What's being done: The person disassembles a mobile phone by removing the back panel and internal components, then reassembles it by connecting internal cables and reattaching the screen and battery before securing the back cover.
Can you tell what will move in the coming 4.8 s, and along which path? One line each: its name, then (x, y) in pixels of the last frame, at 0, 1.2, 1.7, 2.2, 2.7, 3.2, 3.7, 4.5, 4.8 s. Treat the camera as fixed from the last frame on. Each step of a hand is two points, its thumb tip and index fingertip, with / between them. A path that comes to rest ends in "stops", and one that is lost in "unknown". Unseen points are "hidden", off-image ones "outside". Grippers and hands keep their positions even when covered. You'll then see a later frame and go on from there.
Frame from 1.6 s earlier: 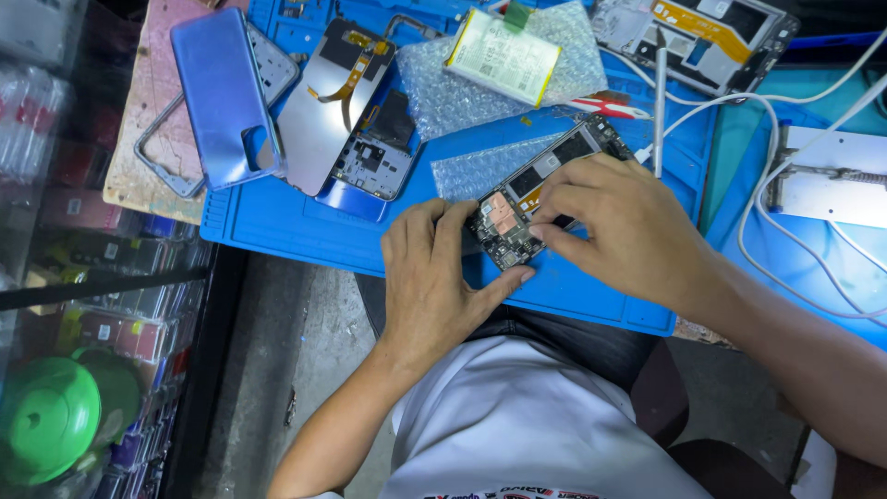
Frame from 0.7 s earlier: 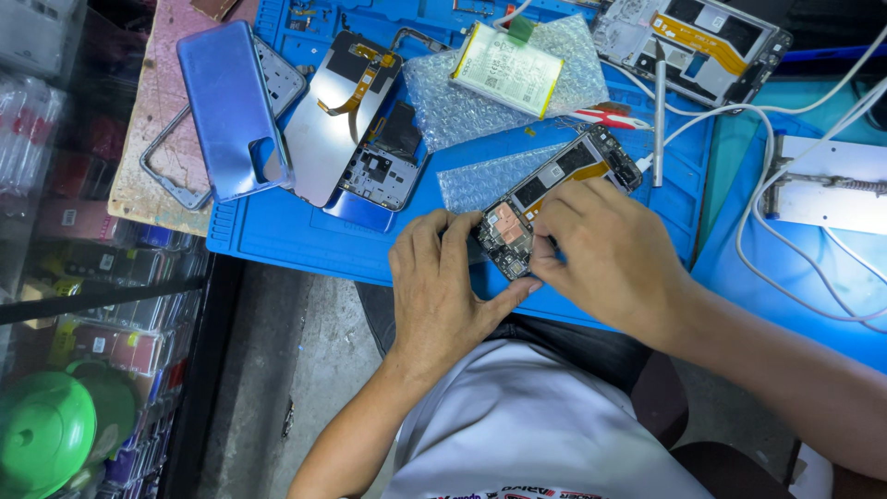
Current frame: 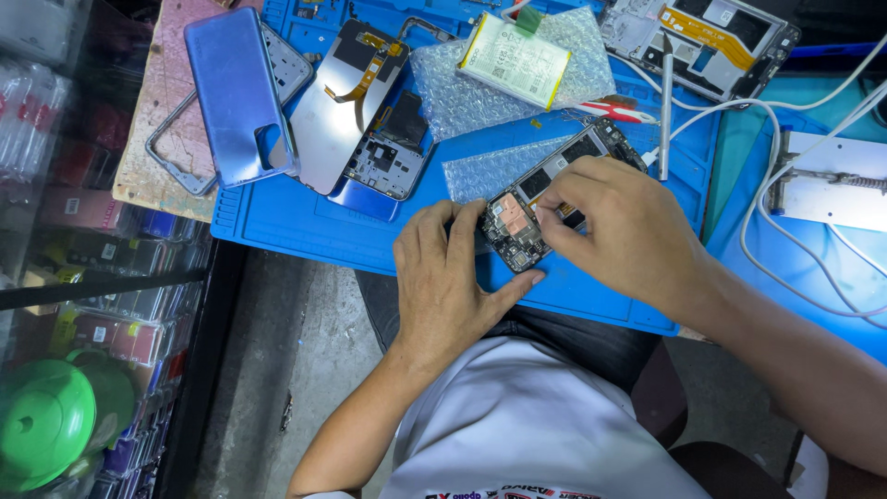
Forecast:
black phone frame with screen and pink spot: (561, 187) (555, 237) (562, 211) (558, 206) (560, 188) (579, 195) stops
phone motherboard with copper shield: (514, 230) (504, 242) (519, 206) (515, 193) (495, 171) (592, 231) (608, 199) stops
tiny black camera module: hidden hidden hidden hidden hidden hidden hidden (512, 196) (519, 212)
left hand: (537, 280)/(477, 201) (508, 293)/(480, 189) (509, 250)/(477, 171) (540, 189)/(492, 127) (511, 164)/(482, 122) (578, 248)/(526, 157) (287, 71)/(279, 60) (517, 203)/(510, 180) (519, 223)/(523, 194)
right hand: (542, 222)/(548, 209) (570, 285)/(567, 190) (571, 262)/(594, 181) (566, 243)/(583, 177) (553, 240)/(584, 158) (570, 241)/(573, 201) (610, 199)/(595, 191) (611, 202)/(613, 185) (609, 206)/(608, 175)

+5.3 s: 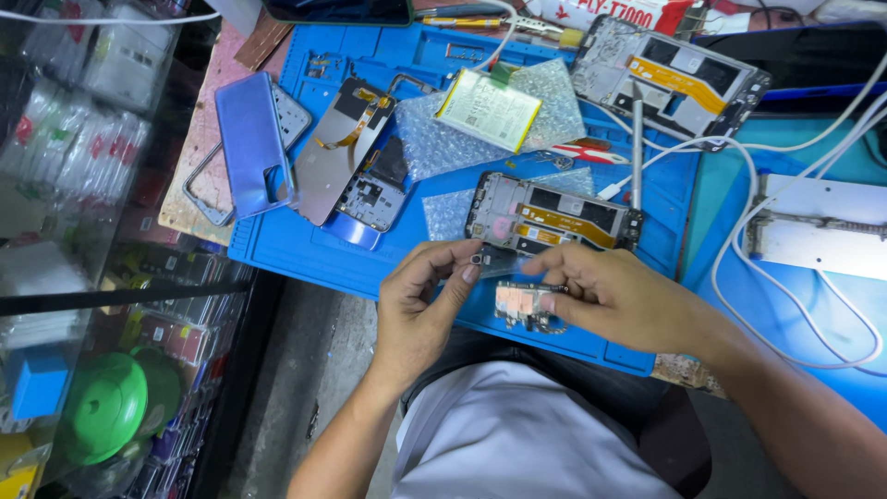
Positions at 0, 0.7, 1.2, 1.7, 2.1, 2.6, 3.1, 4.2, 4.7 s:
black phone frame with screen and pink spot: (554, 222) (554, 222) (554, 222) (554, 222) (554, 222) (554, 222) (554, 222) (580, 237) (560, 231)
phone motherboard with copper shield: (528, 305) (512, 290) (521, 284) (526, 285) (527, 285) (530, 288) (523, 289) (459, 269) (438, 262)
tiny black camera module: (480, 259) (472, 277) hidden hidden hidden hidden hidden hidden hidden
left hand: (474, 271)/(475, 245) (473, 287)/(472, 267) (523, 309)/(530, 291) (534, 315)/(544, 294) (536, 314)/(544, 292) (536, 318)/(537, 300) (530, 325)/(529, 279) (459, 301)/(456, 255) (523, 305)/(492, 220)
right hand: (548, 301)/(529, 266) (538, 306)/(520, 266) (579, 327)/(572, 302) (577, 339)/(564, 307) (575, 345)/(552, 307) (581, 344)/(553, 306) (582, 340)/(552, 304) (595, 290)/(621, 210) (651, 235)/(556, 237)

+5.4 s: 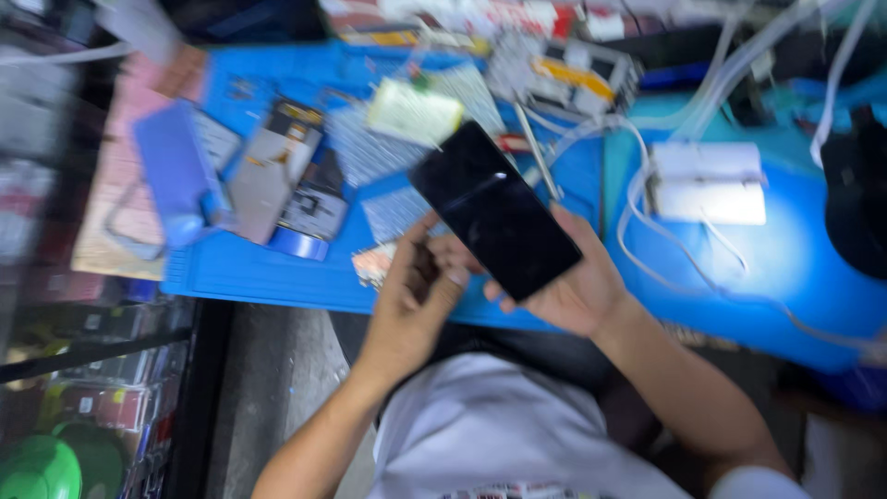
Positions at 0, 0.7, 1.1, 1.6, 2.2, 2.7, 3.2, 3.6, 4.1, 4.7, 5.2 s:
black phone frame with screen and pink spot: (495, 212) (264, 235) (150, 178) (161, 171) (148, 156) (142, 160) stops
phone motherboard with copper shield: (376, 265) (376, 265) (376, 265) (376, 265) (376, 265) (376, 265) (376, 265) (376, 282) (381, 297) stops
gray phone frame with orange flex cable: (565, 76) (565, 76) (565, 76) (540, 68) (522, 152) (458, 236) (458, 258) (466, 245) (461, 244) (458, 242) (448, 238)
narrow bubble wrap sleeve: (409, 215) (409, 215) (409, 215) (409, 215) (409, 215) (409, 215) (430, 233) (448, 241) (445, 230) stops
left hand: (462, 277)/(444, 216) (254, 256)/(223, 214) (132, 171)/(100, 145) (168, 177)/(93, 144) (168, 213)/(89, 134) (198, 215)/(83, 158) (312, 293)/(276, 242) (385, 313)/(369, 260) (301, 256)/(298, 237) (289, 250)/(285, 236) (387, 334)/(378, 282)
right hand: (563, 212)/(488, 229) (479, 352)/(468, 289) (526, 251)/(520, 204) (541, 97)/(546, 37) (550, 119)/(531, 91) (472, 220)/(444, 196) (481, 239)/(453, 201) (484, 285)/(473, 229) (489, 280)/(457, 236) (482, 283)/(451, 235) (470, 280)/(449, 232)

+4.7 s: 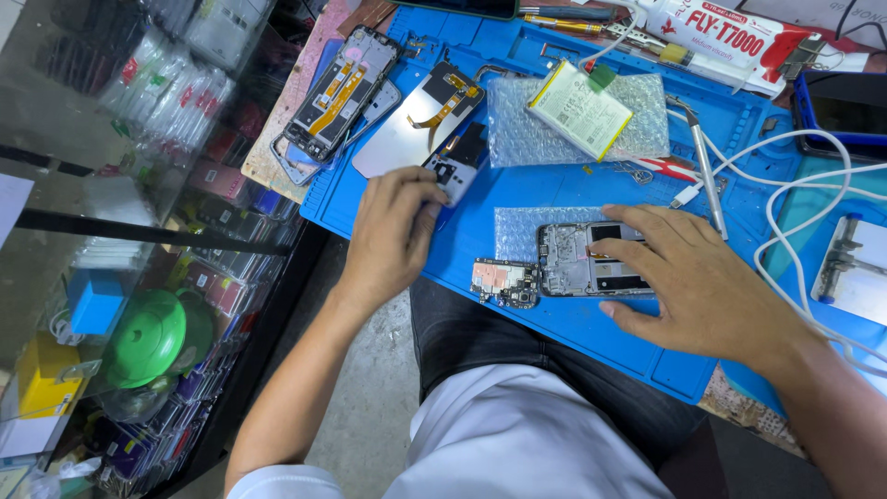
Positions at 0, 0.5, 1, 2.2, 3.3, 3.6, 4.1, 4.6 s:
phone motherboard with copper shield: (504, 283) (507, 285) (543, 256) (539, 270) (572, 253) (572, 256) (571, 249) (573, 247)
gray phone frame with orange flex cable: (610, 259) (598, 251) (614, 255) (606, 267) (629, 258) (630, 260) (626, 253) (624, 249)
left hand: (437, 210)/(441, 197) (499, 321)/(510, 269) (534, 292)/(543, 220) (537, 304)/(562, 250) (570, 296)/(581, 241) (566, 291)/(574, 243) (562, 285)/(572, 238) (536, 272)/(572, 228)
right hand: (611, 308)/(598, 249) (599, 301)/(595, 245) (598, 309)/(606, 243) (606, 309)/(623, 242) (601, 307)/(619, 239) (605, 307)/(618, 243) (607, 303)/(614, 241) (612, 291)/(605, 260)

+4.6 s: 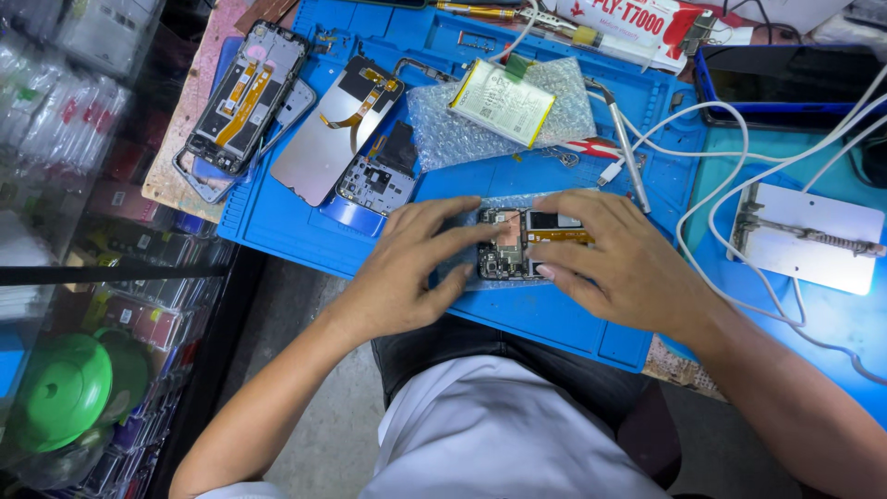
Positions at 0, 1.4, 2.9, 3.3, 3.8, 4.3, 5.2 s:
phone motherboard with copper shield: (502, 244) (506, 245) (546, 250) stops
gray phone frame with orange flex cable: (547, 244) (551, 247) (494, 246) (494, 253) (500, 252) stops
left hand: (469, 274)/(497, 225) (484, 285)/(483, 198) (505, 294)/(527, 177) (503, 297)/(534, 217) (511, 296)/(534, 212) (526, 288)/(541, 217) (529, 290)/(534, 190)
right hand: (545, 282)/(534, 252) (545, 290)/(543, 211) (563, 297)/(557, 218) (567, 298)/(566, 216) (563, 297)/(570, 219) (562, 294)/(571, 226) (551, 273)/(541, 238)

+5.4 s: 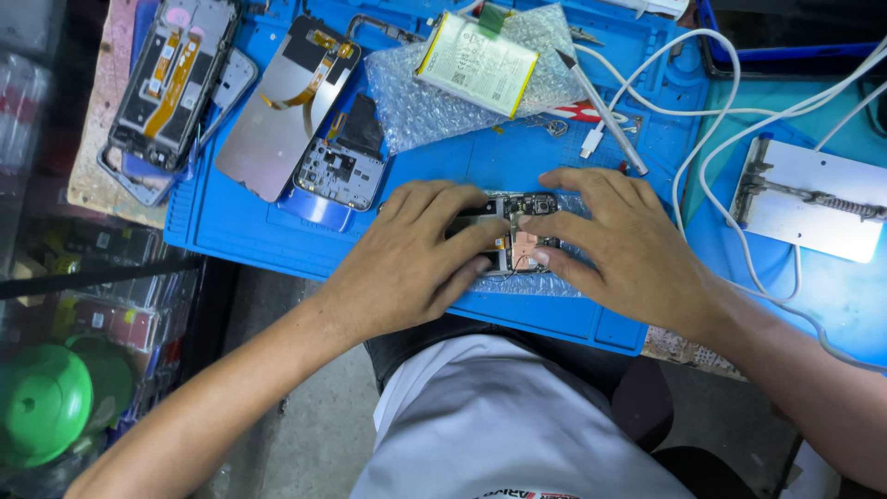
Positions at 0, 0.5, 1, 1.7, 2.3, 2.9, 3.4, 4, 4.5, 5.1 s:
white phone battery with yellow edges: (477, 64) (477, 64) (477, 64) (477, 64) (477, 64) (477, 64) (477, 64) (510, 32) (256, 96) (266, 117)
wide bubble wrap pouch: (474, 79) (474, 79) (474, 79) (474, 79) (474, 79) (474, 79) (474, 79) (536, 52) (280, 99) (275, 132)
left hand: (486, 277)/(509, 222) (478, 264)/(505, 239) (459, 261)/(510, 232) (485, 272)/(507, 234) (221, 121)/(199, 83) (491, 294)/(521, 228) (545, 202)/(572, 139) (466, 83)/(505, 12) (281, 151)/(281, 92) (545, 88)/(540, 84)
right hand: (540, 262)/(527, 227) (540, 260)/(527, 228) (536, 258)/(527, 229) (538, 254)/(525, 221) (595, 324)/(596, 299) (581, 307)/(591, 291) (587, 312)/(595, 305) (586, 317)/(594, 304) (585, 314)/(595, 297) (589, 310)/(605, 294)

